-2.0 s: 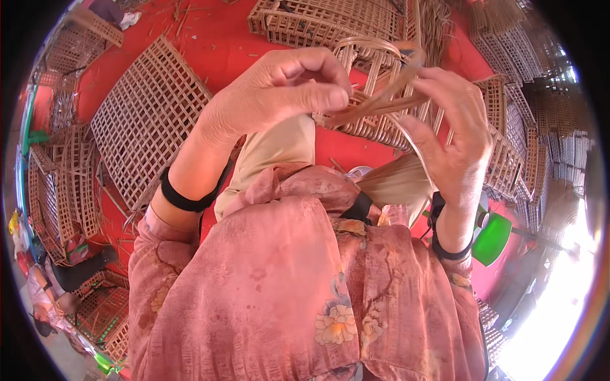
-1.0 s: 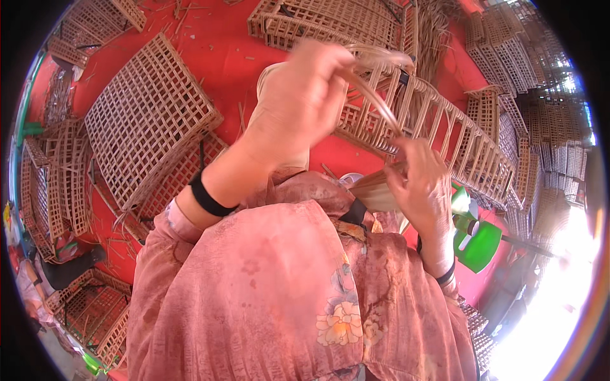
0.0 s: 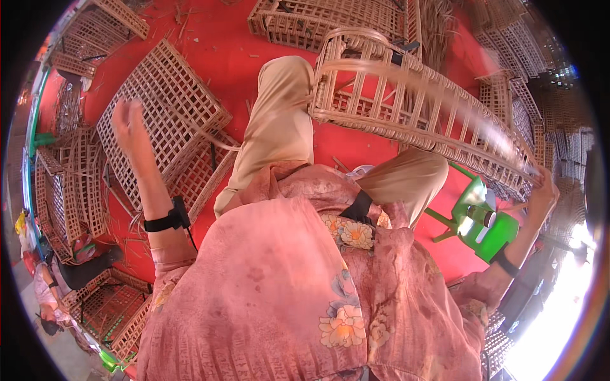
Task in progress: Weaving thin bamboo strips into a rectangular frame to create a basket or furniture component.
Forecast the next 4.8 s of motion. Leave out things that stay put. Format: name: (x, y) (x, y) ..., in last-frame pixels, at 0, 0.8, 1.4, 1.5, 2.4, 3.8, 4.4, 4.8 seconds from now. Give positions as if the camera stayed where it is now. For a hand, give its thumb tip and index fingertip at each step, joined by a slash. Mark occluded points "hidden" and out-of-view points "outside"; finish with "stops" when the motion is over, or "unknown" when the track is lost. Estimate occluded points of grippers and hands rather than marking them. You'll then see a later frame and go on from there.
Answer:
bundle of thin bamboo strips: (429, 84) (425, 137) (437, 122) (439, 106) (315, 68) (258, 100) (273, 95) (211, 149)
left hand: (136, 99)/(122, 100) (370, 140)/(380, 90) (476, 141)/(457, 151) (480, 124)/(460, 134) (174, 55)/(182, 95) (135, 88)/(139, 57) (263, 99)/(272, 93) (279, 144)/(288, 132)
right hand: (538, 179)/(539, 168) (529, 179)/(532, 174) (529, 164)/(537, 160) (514, 168)/(526, 160) (469, 104)/(452, 102) (239, 103)/(230, 110) (292, 133)/(284, 127) (312, 135)/(312, 135)

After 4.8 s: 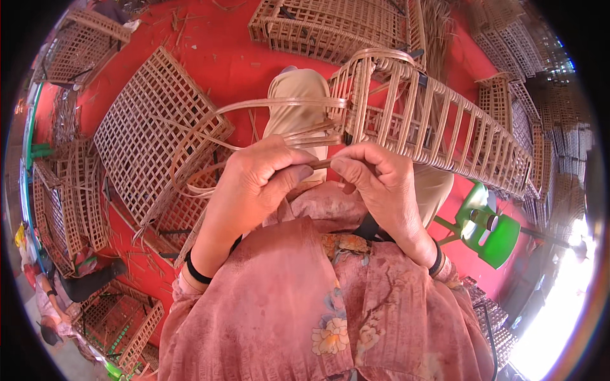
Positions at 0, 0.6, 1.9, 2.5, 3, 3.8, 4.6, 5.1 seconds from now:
long rectangular woven basket frame: (438, 122) (438, 122) (438, 128) (428, 135) (429, 124) (440, 108) (443, 115) (445, 115)
bundle of thin bamboo strips: (229, 176) (231, 182) (279, 115) (298, 119) (308, 108) (310, 65) (298, 74) (295, 74)
left hand: (302, 170)/(310, 157) (312, 173)/(324, 159) (367, 114)/(379, 101) (385, 116)/(389, 105) (393, 111)/(395, 101) (400, 81)/(394, 71) (394, 77)/(390, 74) (388, 74)/(387, 72)
right hand: (336, 162)/(335, 160) (355, 164)/(349, 179) (408, 124)/(412, 133) (421, 123)/(413, 131) (417, 108)/(410, 118) (424, 80)/(417, 83) (424, 87)/(420, 96) (424, 85)/(420, 93)

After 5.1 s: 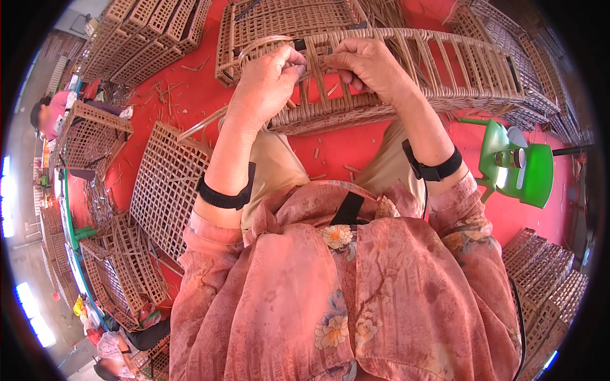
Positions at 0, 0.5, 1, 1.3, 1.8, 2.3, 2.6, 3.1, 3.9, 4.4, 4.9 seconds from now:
long rectangular woven basket frame: (383, 70) (384, 67) (384, 68) (385, 68) (388, 66) (395, 74) (395, 74) (395, 74) (387, 79) (379, 57) (352, 64)
bundle of thin bamboo strips: (219, 114) (223, 110) (226, 111) (226, 111) (227, 112) (228, 112) (235, 119) (249, 122) (322, 97) (306, 59) (260, 75)
left hand: (296, 69)/(298, 67) (300, 85)/(294, 79) (302, 88)/(295, 83) (303, 87)/(295, 82) (301, 84)/(297, 80) (342, 57)/(342, 60) (333, 70)/(327, 68) (358, 85)/(353, 79) (293, 138)/(292, 103) (264, 91)/(261, 69) (230, 100)/(229, 71)
right hand: (326, 58)/(330, 66) (347, 85)/(356, 86) (351, 92)/(359, 95) (348, 92)/(358, 95) (355, 86)/(364, 91) (370, 33)/(372, 45) (367, 69)/(369, 81) (367, 77)/(378, 86) (380, 75)/(393, 74) (353, 48)/(369, 50) (308, 67)/(324, 68)

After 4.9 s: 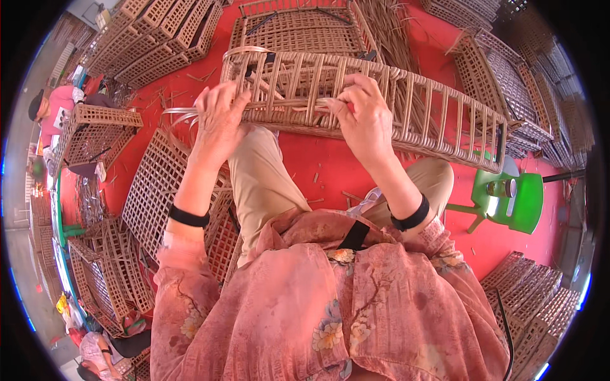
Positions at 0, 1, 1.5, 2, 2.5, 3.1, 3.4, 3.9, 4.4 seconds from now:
bundle of thin bamboo strips: (281, 103) (252, 104) (279, 108) (289, 107) (312, 108) (326, 106) (360, 110) (354, 112) (391, 113)
left hand: (244, 122)/(248, 93) (327, 108)/(320, 113) (389, 111)/(385, 114) (388, 111)/(382, 106) (414, 116)/(404, 118) (430, 135)/(423, 134) (463, 132)/(461, 124) (447, 126)/(439, 123) (495, 138)/(490, 133)
right hand: (329, 101)/(344, 104) (362, 110)/(362, 117) (426, 114)/(421, 118) (412, 117)/(409, 121) (444, 115)/(434, 109) (452, 128)/(449, 128) (492, 140)/(490, 141) (461, 139)/(456, 144) (518, 144)/(511, 147)

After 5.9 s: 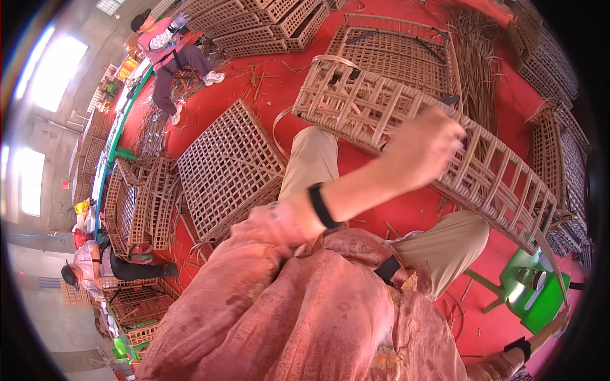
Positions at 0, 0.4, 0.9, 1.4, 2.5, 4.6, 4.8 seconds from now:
bundle of thin bamboo strips: (467, 176) (433, 154) (435, 158) (435, 158) (415, 161) (422, 152) (433, 160)
left hand: (456, 144)/(458, 136) (330, 128)/(323, 109) (316, 133)/(309, 102) (324, 143)/(320, 122) (383, 163)/(396, 150) (411, 161)/(419, 142) (417, 163)/(423, 138)
right hand: (567, 301)/(566, 299) (564, 293)/(563, 291) (360, 149)/(363, 119) (360, 152)/(354, 134) (423, 175)/(420, 157) (442, 174)/(443, 156) (456, 180)/(463, 159)

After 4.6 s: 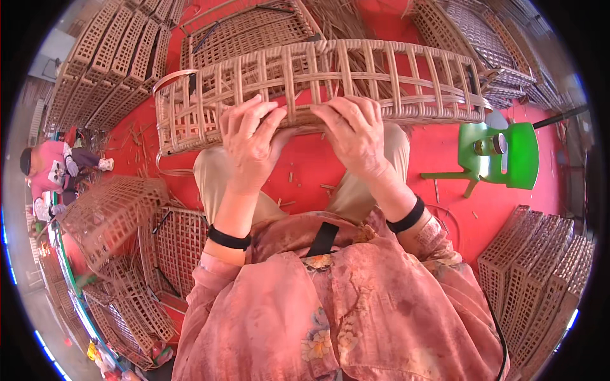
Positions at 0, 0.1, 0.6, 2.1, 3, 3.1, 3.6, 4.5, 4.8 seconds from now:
long rectangular woven basket frame: (319, 84) (324, 85) (300, 73) (345, 79) (328, 78) (318, 74) (312, 72) (323, 97) (329, 91)
bundle of thin bamboo strips: (300, 114) (315, 115) (308, 100) (348, 106) (323, 105) (316, 103) (327, 105) (323, 131) (323, 131)
left hand: (293, 131)/(287, 110) (299, 129)/(288, 105) (364, 114)/(366, 95) (389, 124)/(404, 107) (400, 122)/(409, 106) (404, 122)/(413, 107) (319, 124)/(314, 96) (282, 159)/(262, 128) (186, 177)/(191, 173)
right hand: (331, 124)/(320, 107) (350, 120)/(343, 97) (393, 108)/(383, 89) (417, 131)/(427, 111) (432, 130)/(435, 108) (433, 125)/(436, 108) (409, 120)/(415, 100) (429, 108)/(436, 91) (497, 117)/(497, 107)

